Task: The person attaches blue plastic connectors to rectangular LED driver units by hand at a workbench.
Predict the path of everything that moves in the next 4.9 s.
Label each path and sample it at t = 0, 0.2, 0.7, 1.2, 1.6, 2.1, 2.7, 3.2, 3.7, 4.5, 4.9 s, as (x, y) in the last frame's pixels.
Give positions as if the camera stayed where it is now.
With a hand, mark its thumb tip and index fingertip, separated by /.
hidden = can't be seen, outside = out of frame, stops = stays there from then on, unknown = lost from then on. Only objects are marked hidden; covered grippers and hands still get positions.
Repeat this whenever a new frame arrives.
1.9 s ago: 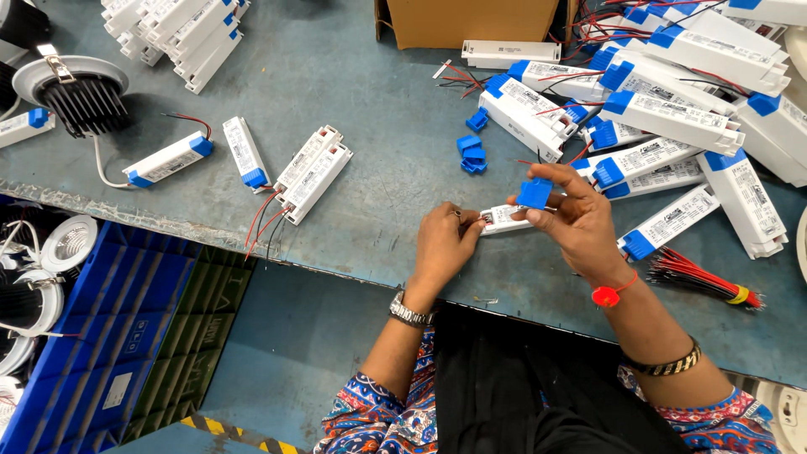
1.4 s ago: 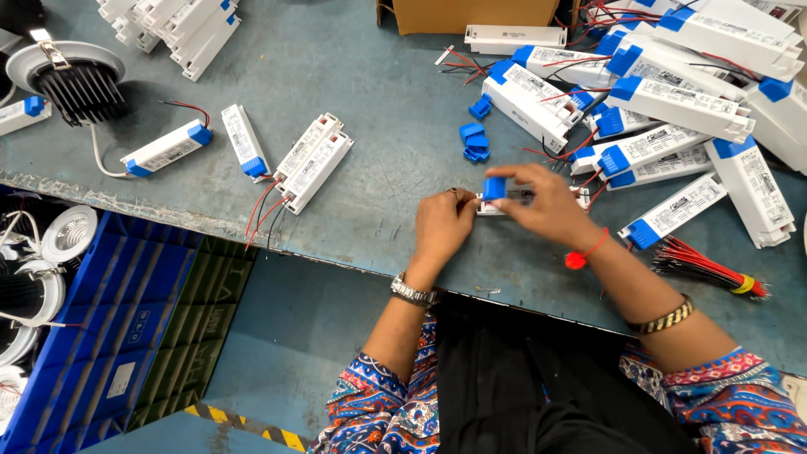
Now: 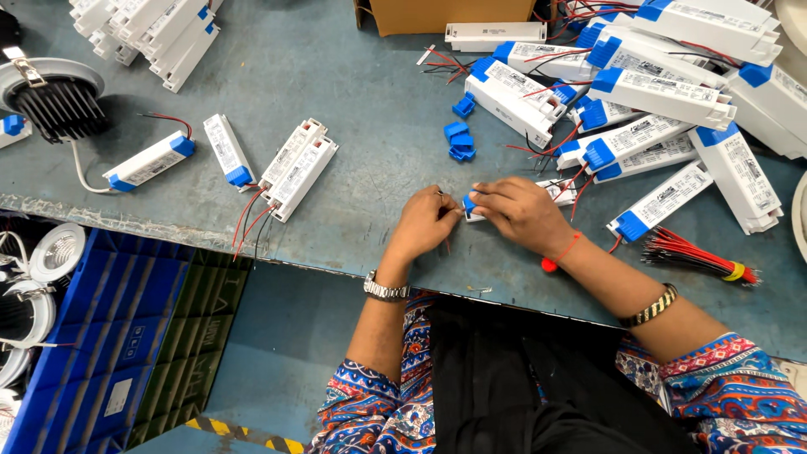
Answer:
blue plastic connector cap: (470, 203) (474, 205) (475, 206) (478, 207) (476, 207) (474, 208) (476, 210) (476, 215) (474, 218) (528, 189) (536, 210)
left hand: (460, 211)/(453, 216) (459, 209)/(454, 214) (459, 209)/(454, 213) (465, 218)/(459, 220) (462, 217)/(454, 220) (462, 219)/(456, 222) (461, 219)/(453, 222) (466, 227)/(461, 227) (466, 224)/(457, 227) (530, 213)/(523, 170) (531, 223)/(529, 193)
right hand: (477, 214)/(473, 198) (475, 216)/(475, 198) (477, 223)/(483, 210) (481, 223)/(482, 207) (480, 223)/(479, 206) (479, 225)/(480, 209) (480, 224)/(482, 208) (490, 220)/(491, 212) (484, 218)/(486, 210) (528, 209)/(539, 175) (525, 231)/(545, 202)

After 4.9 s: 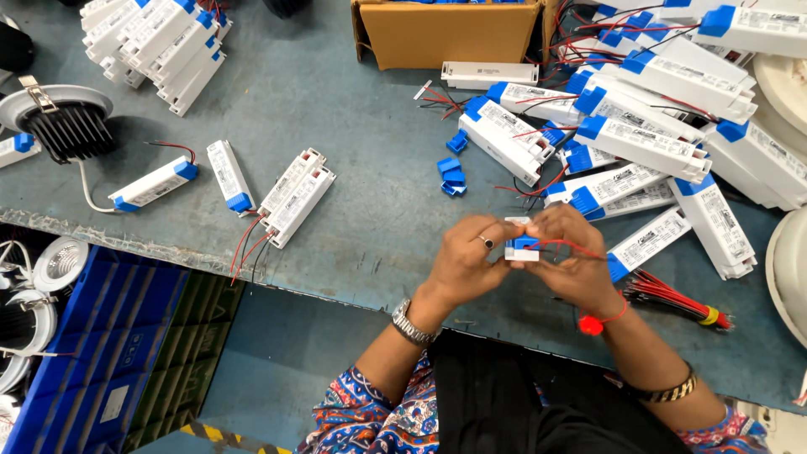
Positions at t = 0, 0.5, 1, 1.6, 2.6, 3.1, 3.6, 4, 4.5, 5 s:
white LED driver with wires: (521, 243) (529, 242) (537, 227) (701, 7) (647, 61) stops
blue plastic connector cap: (525, 243) (532, 237) (546, 233) hidden (597, 43) stops
white LED driver with wires: (301, 207) (301, 207) (301, 207) (301, 207) (447, 262) (469, 253) (476, 242) (474, 244) (474, 244) (493, 240)
blue plastic connector cap: (453, 177) (453, 177) (453, 177) (453, 177) (448, 177) (458, 179) (468, 182) (467, 212) (470, 228) (453, 237)
left hand: (519, 256)/(517, 229) (506, 254)/(504, 209) (442, 223)/(427, 206) (440, 231)/(434, 212) (431, 280)/(440, 254) (471, 264)/(484, 242) (484, 262)/(490, 232) (454, 229)/(445, 204) (460, 238)/(462, 231) (443, 232)/(440, 233)
right hand: (513, 263)/(532, 237) (514, 256)/(538, 227) (527, 245)/(534, 214) (692, 34)/(673, 7) (441, 197)/(446, 167) (454, 198)/(447, 181) (466, 198)/(460, 171) (468, 220)/(456, 197) (472, 245)/(473, 212) (461, 247)/(456, 221)

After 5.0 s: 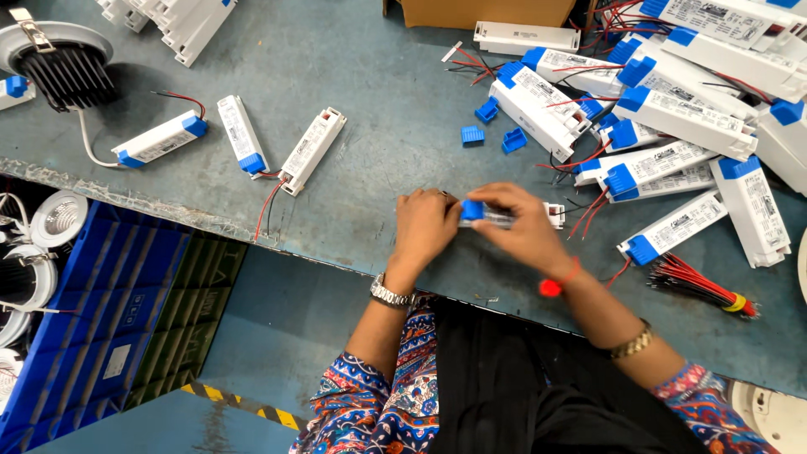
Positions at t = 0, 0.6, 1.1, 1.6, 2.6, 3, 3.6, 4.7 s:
blue plastic connector cap: (472, 211) (463, 218) (464, 214) (460, 215) (461, 218) (461, 218) (456, 214) (487, 205)
left hand: (460, 205)/(456, 206) (448, 216)/(446, 215) (446, 222)/(447, 217) (448, 228)/(447, 225) (446, 232)/(446, 234) (442, 226)/(441, 228) (449, 237)/(446, 237) (471, 219)/(479, 229)
right hand: (479, 221)/(477, 194) (467, 229)/(460, 205) (468, 229)/(460, 209) (465, 228)/(461, 207) (467, 231)/(467, 214) (470, 230)/(467, 214) (464, 231)/(465, 227) (487, 228)/(490, 203)

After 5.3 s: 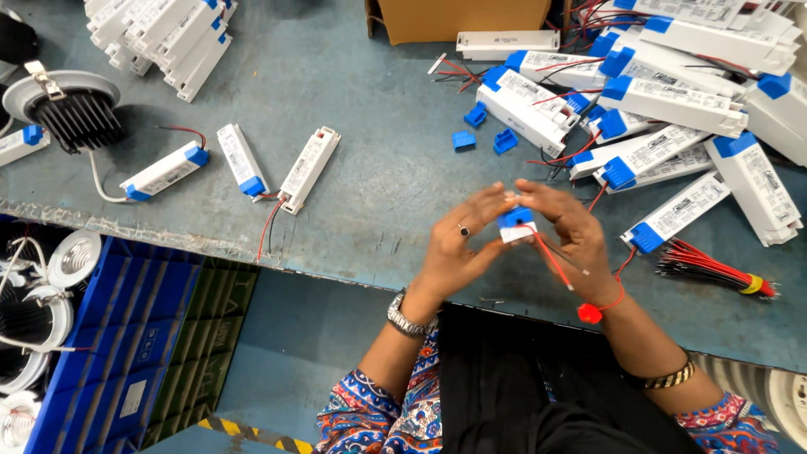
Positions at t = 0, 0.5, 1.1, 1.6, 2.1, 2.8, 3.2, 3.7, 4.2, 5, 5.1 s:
white LED driver with wires: (517, 226) (534, 219) (525, 223) (531, 219) (529, 219) (512, 202) hidden hidden hidden hidden hidden
blue plastic connector cap: (516, 217) (534, 210) (524, 215) (532, 211) (529, 211) (515, 197) outside hidden hidden hidden hidden
white LED driver with wires: (309, 169) (309, 169) (309, 169) (309, 169) (309, 169) (309, 169) (303, 169) (474, 231) (477, 234) (488, 234) (488, 236)
blue plastic connector cap: (464, 140) (464, 140) (464, 140) (464, 140) (464, 140) (464, 140) (464, 140) (448, 146) (458, 206) (444, 239) (445, 241)
left hand: (513, 241)/(512, 202) (524, 236)/(529, 199) (524, 236)/(520, 203) (517, 229)/(523, 202) (522, 230)/(520, 197) (450, 235)/(436, 193) (336, 200)/(307, 174) (457, 253)/(473, 239) (438, 242)/(437, 235) (432, 252)/(429, 249) (432, 251)/(429, 250)
right hand: (523, 234)/(525, 200) (546, 214)/(556, 208) (532, 241)/(536, 203) (527, 233)/(535, 198) (527, 238)/(535, 197) (516, 216)/(519, 186) outside (450, 147)/(464, 132) (465, 218)/(454, 195) (451, 250)/(446, 232) (456, 252)/(449, 235)

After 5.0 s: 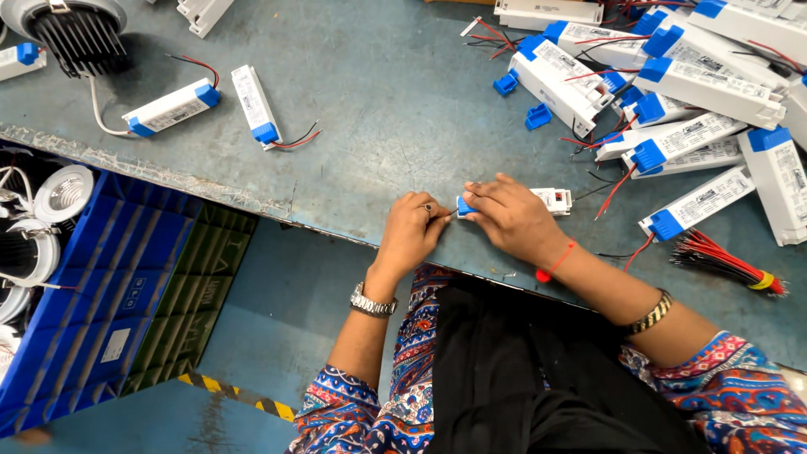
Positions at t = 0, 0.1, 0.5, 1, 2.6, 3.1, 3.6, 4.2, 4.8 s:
blue plastic connector cap: (467, 204) (467, 207) (466, 214) (509, 203) hidden hidden hidden hidden hidden
white LED driver with one blue end: (255, 106) (255, 106) (255, 106) (255, 106) (247, 106) (426, 163) (519, 196) (547, 196) (546, 201)
blue plastic connector cap: (537, 117) (537, 117) (537, 117) (537, 117) (537, 117) (537, 117) (525, 154) (510, 198) (516, 189)
left hand: (448, 219)/(445, 216) (448, 218)/(445, 217) (448, 217)/(441, 218) (494, 246)/(491, 194) (291, 107)/(261, 95) (432, 174)/(417, 146) (487, 221)/(482, 195) (506, 216)/(493, 190) (502, 215)/(494, 188)
right hand: (469, 218)/(467, 199) (475, 221)/(469, 202) (467, 234)/(466, 204) (501, 226)/(510, 190) unknown

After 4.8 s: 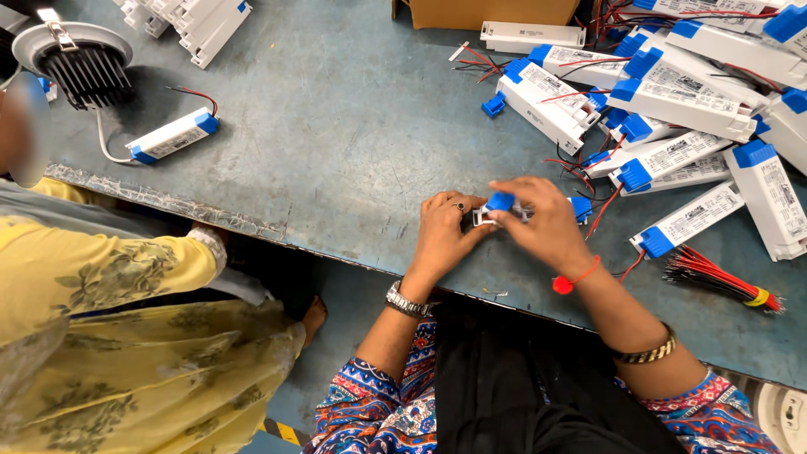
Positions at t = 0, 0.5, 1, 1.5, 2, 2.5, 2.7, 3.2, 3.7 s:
white LED driver with one blue end: (532, 213) (528, 214) (530, 215) (510, 220) (486, 213) (488, 214) (483, 207) (472, 129) (472, 129)
blue plastic connector cap: (501, 202) (506, 203) (584, 155) (540, 207) (592, 187) (569, 182) (538, 184) (446, 243) hidden
left hand: (491, 227)/(482, 201) (480, 227)/(476, 204) (477, 219)/(474, 188) (496, 220)/(492, 197) (476, 236)/(467, 189) (461, 258)/(437, 200) (468, 229)/(458, 191) (449, 158)/(426, 118) (462, 197)/(452, 169)
right hand: (494, 216)/(495, 188) (509, 215)/(504, 189) (576, 169)/(574, 142) (542, 216)/(538, 188) (590, 196)/(594, 171) (567, 191)/(569, 167) (539, 196)/(537, 170) (453, 248)/(435, 236) (462, 216)/(467, 185)

